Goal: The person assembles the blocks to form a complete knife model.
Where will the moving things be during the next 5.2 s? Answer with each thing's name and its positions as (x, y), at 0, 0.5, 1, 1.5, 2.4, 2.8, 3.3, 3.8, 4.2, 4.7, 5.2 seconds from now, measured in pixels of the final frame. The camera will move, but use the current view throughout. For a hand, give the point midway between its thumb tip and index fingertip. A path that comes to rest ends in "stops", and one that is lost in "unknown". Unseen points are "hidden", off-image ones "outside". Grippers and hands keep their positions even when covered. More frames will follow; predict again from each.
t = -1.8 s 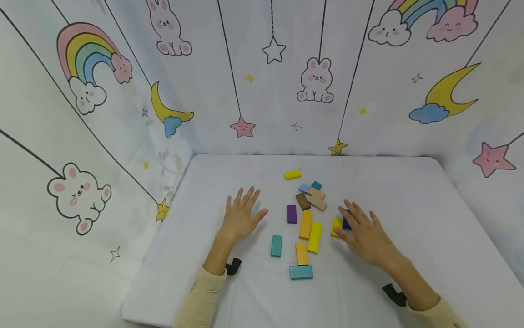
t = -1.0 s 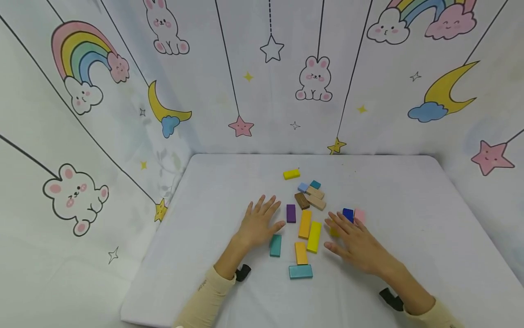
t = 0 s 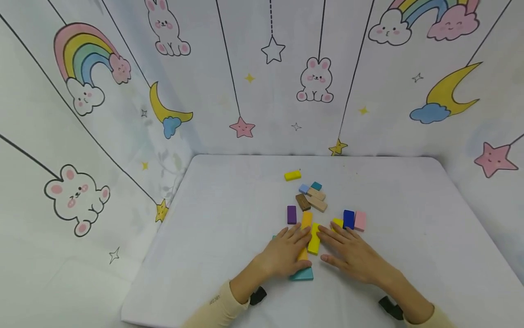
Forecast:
long orange block: (306, 224) (306, 225) (302, 225) (295, 224) (277, 217) (272, 216) (267, 216) (264, 214) (260, 213) (257, 210) (254, 208)
long yellow block: (314, 238) (314, 238) (314, 238) (312, 237) (307, 234) (303, 232) (299, 229) (296, 223) (292, 219) (286, 216) (279, 211)
purple block: (292, 215) (292, 215) (292, 215) (288, 212) (282, 206) stops
left hand: (314, 250) (312, 251) (307, 251) (300, 247) (280, 235) (277, 231) (274, 229) (272, 227) (268, 225) (263, 221) (261, 218)

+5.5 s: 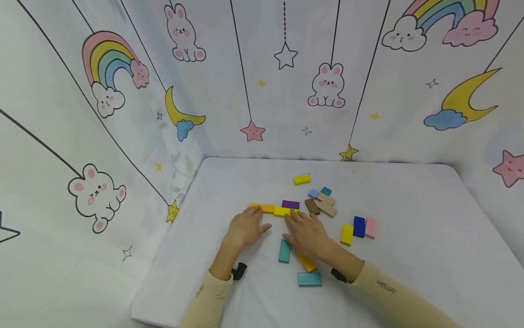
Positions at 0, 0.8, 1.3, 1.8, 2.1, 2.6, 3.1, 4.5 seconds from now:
long orange block: (261, 209) (259, 204) (260, 200) (260, 197) (260, 195) (260, 191) stops
long yellow block: (287, 212) (285, 205) (285, 202) (283, 197) (284, 196) (284, 193) stops
purple block: (291, 204) (289, 198) (289, 195) (289, 190) (289, 188) (289, 186) stops
right hand: (286, 228) (284, 221) (284, 217) (283, 213) (283, 211) (283, 207) (283, 204) (286, 193)

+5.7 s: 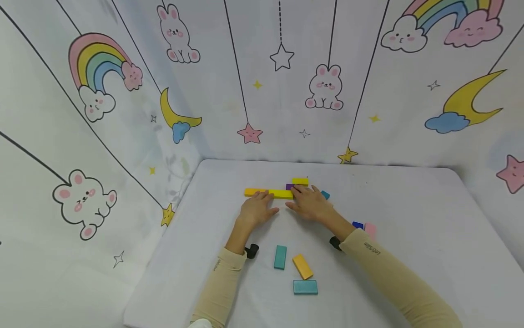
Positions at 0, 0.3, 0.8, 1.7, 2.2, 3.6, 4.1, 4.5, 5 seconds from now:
purple block: (293, 187) (294, 187) (298, 188) (303, 191) stops

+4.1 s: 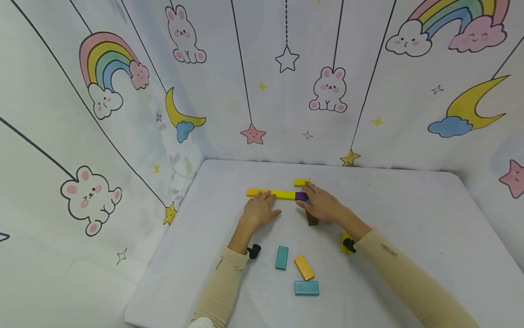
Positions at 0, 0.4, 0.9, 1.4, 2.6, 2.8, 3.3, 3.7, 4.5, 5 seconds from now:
short yellow block: (302, 182) (302, 182) (307, 184) (315, 185) (322, 189) (321, 190) (322, 191) stops
right hand: (301, 196) (301, 194) (305, 195) (313, 194) (319, 200) (320, 201) (319, 203) (318, 205) stops

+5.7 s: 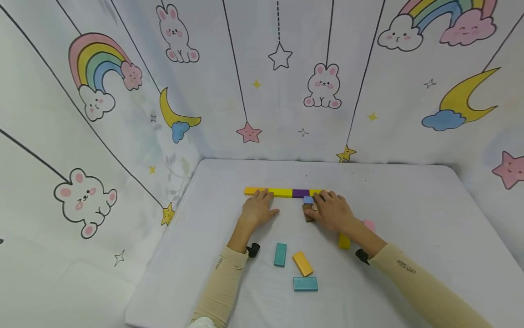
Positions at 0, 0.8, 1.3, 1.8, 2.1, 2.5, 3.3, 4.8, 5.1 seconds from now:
short natural wood block: hidden hidden hidden (323, 208) (323, 208) (328, 209) (337, 209) (339, 197) (338, 195)
right hand: (313, 204) (316, 211) (317, 218) (318, 220) (319, 220) (324, 221) (333, 220) (336, 207) (335, 205)

